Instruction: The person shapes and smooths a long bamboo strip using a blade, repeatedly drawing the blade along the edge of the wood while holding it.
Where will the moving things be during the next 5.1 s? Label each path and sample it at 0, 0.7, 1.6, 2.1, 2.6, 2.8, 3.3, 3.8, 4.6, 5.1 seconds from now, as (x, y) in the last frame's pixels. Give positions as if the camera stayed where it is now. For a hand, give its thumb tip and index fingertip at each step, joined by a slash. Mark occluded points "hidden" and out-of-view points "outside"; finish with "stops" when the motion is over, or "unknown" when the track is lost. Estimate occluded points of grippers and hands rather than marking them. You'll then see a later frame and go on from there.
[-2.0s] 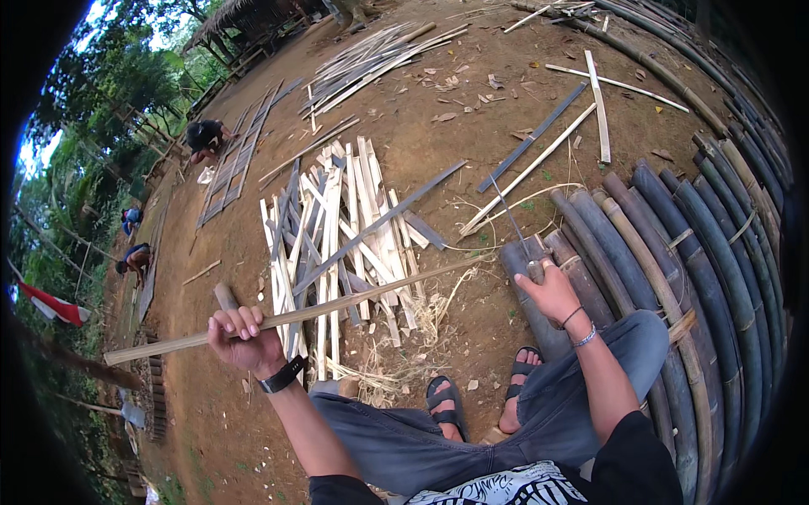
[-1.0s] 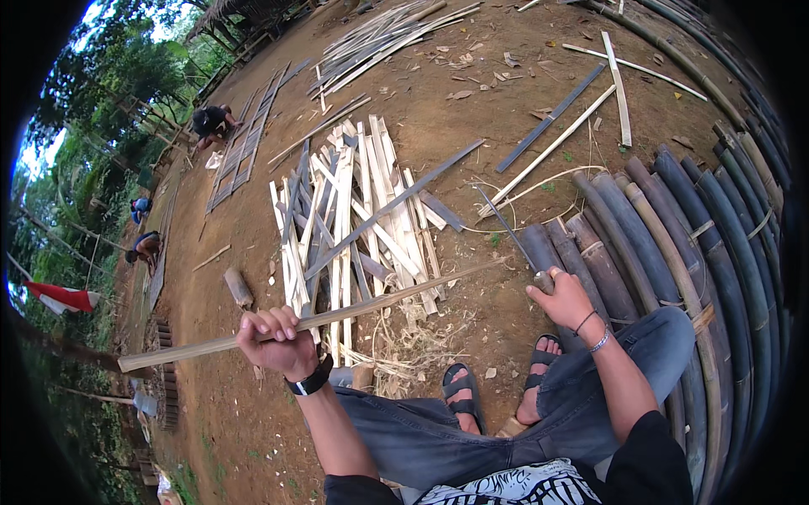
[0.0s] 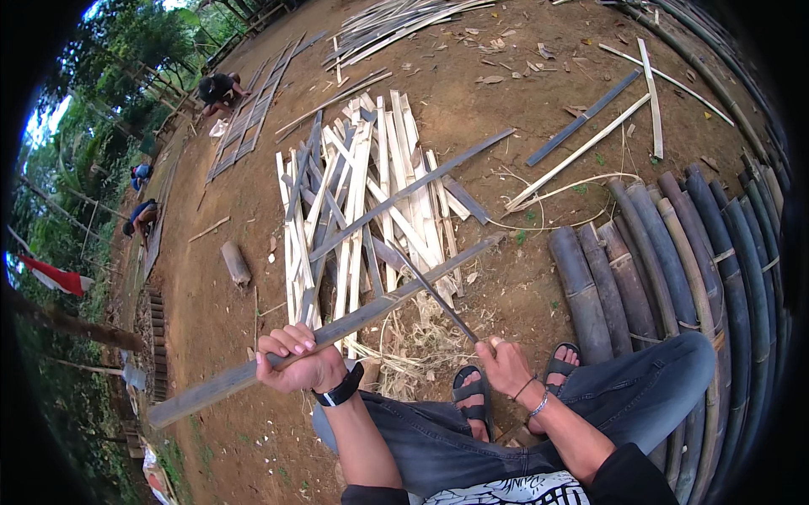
long bamboo strip: (348, 323) (358, 314) (372, 306) (377, 299) (379, 296) (376, 293) (376, 288) (374, 288) (372, 291) (364, 291)
machete with wooden handle: (441, 300) (435, 290) (467, 268) (442, 280) (457, 272) (486, 256) (477, 260) (485, 257) (492, 260) (492, 254)
left hand: (254, 355)/(284, 356) (246, 353)/(276, 354) (245, 350)/(276, 352) (240, 345)/(270, 347) (236, 341)/(265, 344) (232, 333)/(259, 337) stops
right hand: (478, 347)/(492, 354) (454, 333)/(461, 347) (478, 302)/(484, 325) (480, 303)/(486, 323) (483, 293)/(491, 317) (493, 280)/(501, 307) (498, 279)/(502, 306) (500, 277)/(499, 307) (503, 278)/(505, 305) (505, 274)/(513, 300)

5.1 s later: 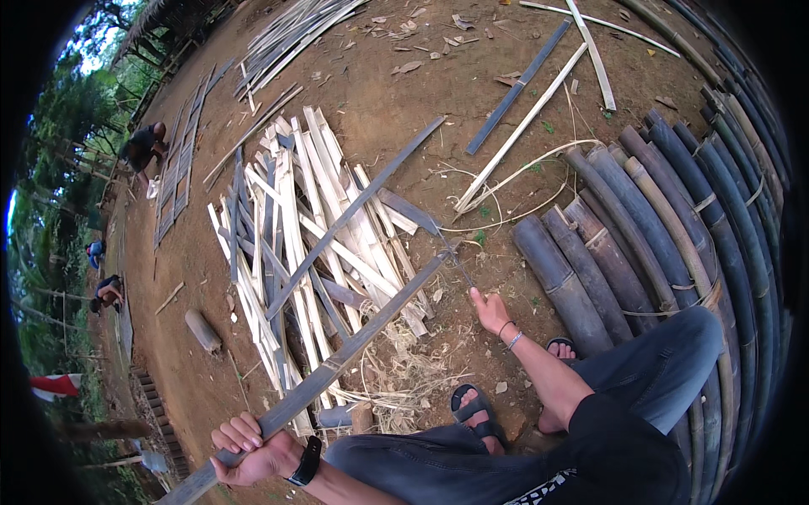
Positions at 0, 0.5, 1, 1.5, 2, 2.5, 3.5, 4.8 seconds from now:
long bamboo strip: (324, 374) (301, 381) (284, 355) (283, 342) (280, 346) (282, 350) (278, 346) (274, 380)
machete with wooden handle: (458, 263) (480, 260) (557, 240) (545, 247) (543, 251) (537, 253) (527, 267) (460, 350)
left hand: (209, 456)/(236, 450) (221, 429)/(245, 407) (378, 310)/(328, 300) (363, 304)/(319, 299) (374, 311)/(326, 298) (374, 313)/(331, 300) (369, 306)/(326, 305) (233, 408)/(251, 333)
right hand: (477, 283)/(493, 305) (493, 285)/(496, 313) (595, 297)/(591, 335) (588, 306)/(583, 344) (587, 311)/(582, 346) (584, 313)/(581, 348) (572, 321)/(572, 350) (503, 400)/(516, 403)

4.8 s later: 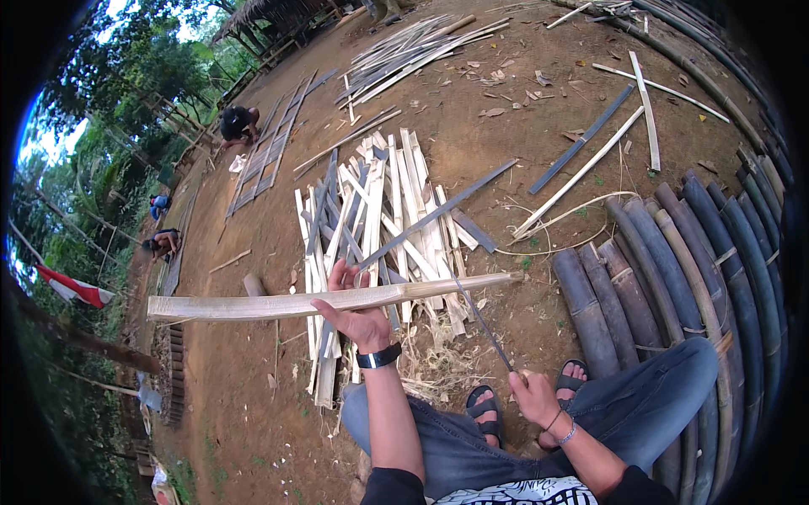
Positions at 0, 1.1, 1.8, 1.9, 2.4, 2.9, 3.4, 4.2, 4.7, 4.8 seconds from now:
long bamboo strip: (344, 299) (363, 333) (353, 347) (356, 344) (352, 353) (350, 344) (362, 361) (388, 362) stops
machete with wooden handle: (485, 328) (459, 316) (434, 329) (431, 327) (442, 331) (439, 325) (429, 331) (456, 343) (481, 332) (428, 350)
left hand: (305, 307)/(337, 264) (312, 367)/(369, 337) (320, 370)/(375, 343) (320, 369)/(376, 344) (337, 377)/(395, 345) (244, 388)/(256, 319) (157, 415)/(198, 408) (165, 440)/(208, 435) (180, 461)/(216, 452) (181, 459)/(215, 450)
right hand: (511, 376)/(522, 390) (483, 353)/(489, 374) (457, 360)/(467, 376) (458, 361)/(467, 378) (467, 367)/(476, 383) (470, 367)/(483, 386) (468, 380)/(484, 398) (484, 381)/(494, 399) (486, 391)/(492, 392) (476, 399)/(482, 396)

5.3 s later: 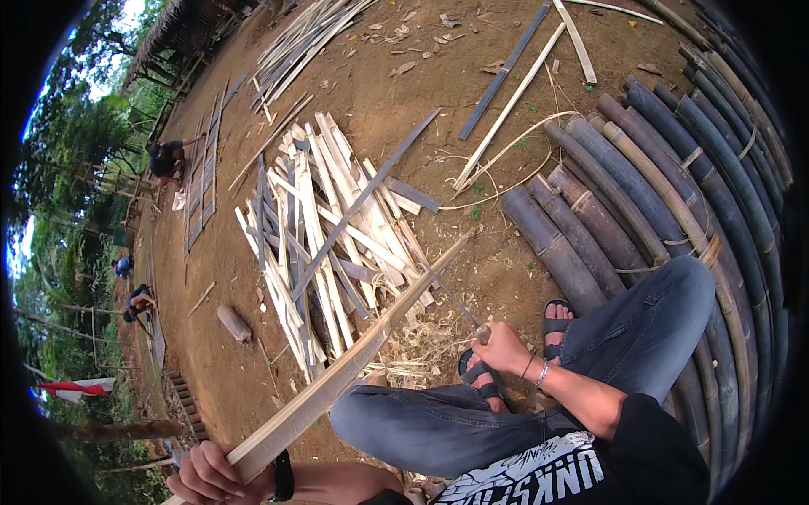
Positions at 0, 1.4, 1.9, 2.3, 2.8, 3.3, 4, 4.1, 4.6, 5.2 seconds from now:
long bamboo strip: (339, 374) (363, 329) (340, 340) (356, 325) (354, 327) (357, 323) (363, 313) (366, 311) (361, 313) (356, 313)
machete with wooden handle: (453, 298) (458, 270) (420, 287) (458, 257) (435, 279) (456, 257) (454, 267) (479, 248) stops
left hand: outside/(208, 499) (167, 487)/(191, 475) (159, 465)/(183, 460) (156, 471)/(181, 463) (155, 468)/(179, 461) (160, 472)/(182, 461) (153, 457)/(175, 450) (152, 455)/(176, 449) (146, 450)/(172, 445) (147, 438)/(168, 431)
right hand: (470, 348)/(476, 347) (465, 312)/(476, 315) (455, 325)/(464, 325) (467, 309)/(479, 311) (472, 311)/(479, 308) (480, 302)/(486, 300) (482, 298)/(492, 297) (488, 292)/(498, 292) (487, 296)/(496, 296) (493, 301)/(501, 300)

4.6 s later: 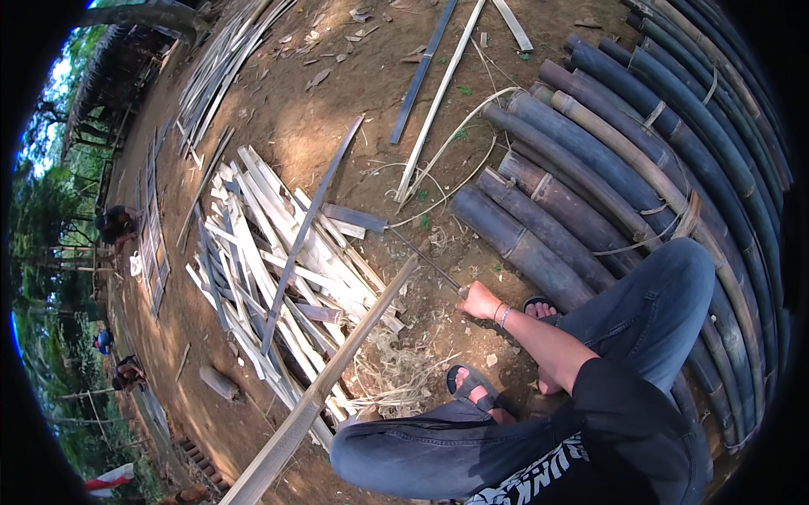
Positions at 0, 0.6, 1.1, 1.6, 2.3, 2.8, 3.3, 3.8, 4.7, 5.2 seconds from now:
long bamboo strip: (325, 381) (321, 380) (318, 377) (313, 372) (309, 370) (306, 375) (273, 408) (248, 429) (293, 403) (296, 393)
machete with wooden handle: (431, 264) (435, 266) (430, 271) (435, 272) (452, 266) (438, 277) (384, 329) (418, 299) (394, 297) (403, 278)
right hand: (457, 310)/(467, 306) (465, 312)/(473, 309) (467, 314)/(471, 311) (468, 318)/(472, 315) (475, 317)/(478, 314) (472, 318)/(476, 316) (448, 368)/(459, 353) (489, 323)/(497, 301) (424, 344)/(445, 345) (425, 321)/(444, 333)

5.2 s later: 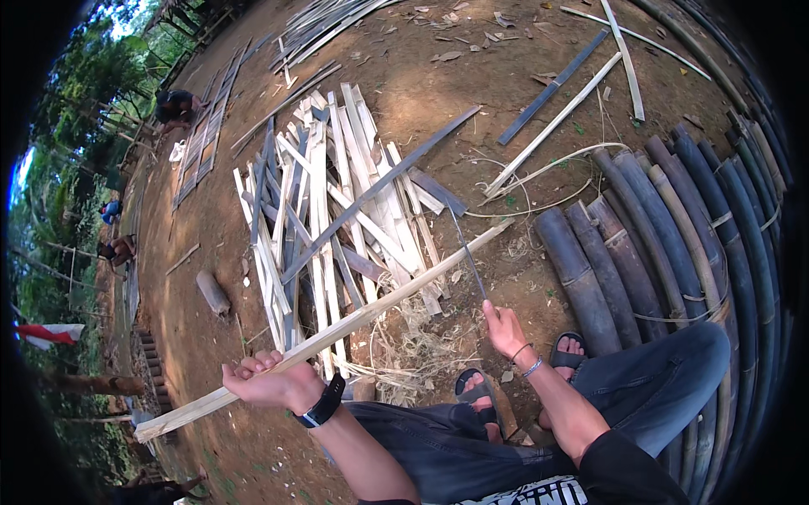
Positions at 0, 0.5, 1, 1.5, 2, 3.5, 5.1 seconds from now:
long bamboo strip: (339, 330) (346, 322) (355, 312) (345, 304) (312, 318) (243, 365) (314, 358)
machete with wooden handle: (473, 264) (468, 260) (487, 255) (486, 250) (499, 233) (512, 207) (407, 308)
left hand: (221, 372)/(245, 376) (216, 371)/(244, 376) (210, 361)/(239, 366) (204, 344)/(233, 348) (202, 376)/(230, 350) (218, 353)/(255, 351) (203, 413)/(267, 397)
right hand: (479, 312)/(486, 332) (488, 299)/(495, 322) (505, 284)/(511, 306) (497, 278)/(504, 302) (504, 268)/(508, 296) (565, 273)/(592, 260) (445, 358)/(460, 369)

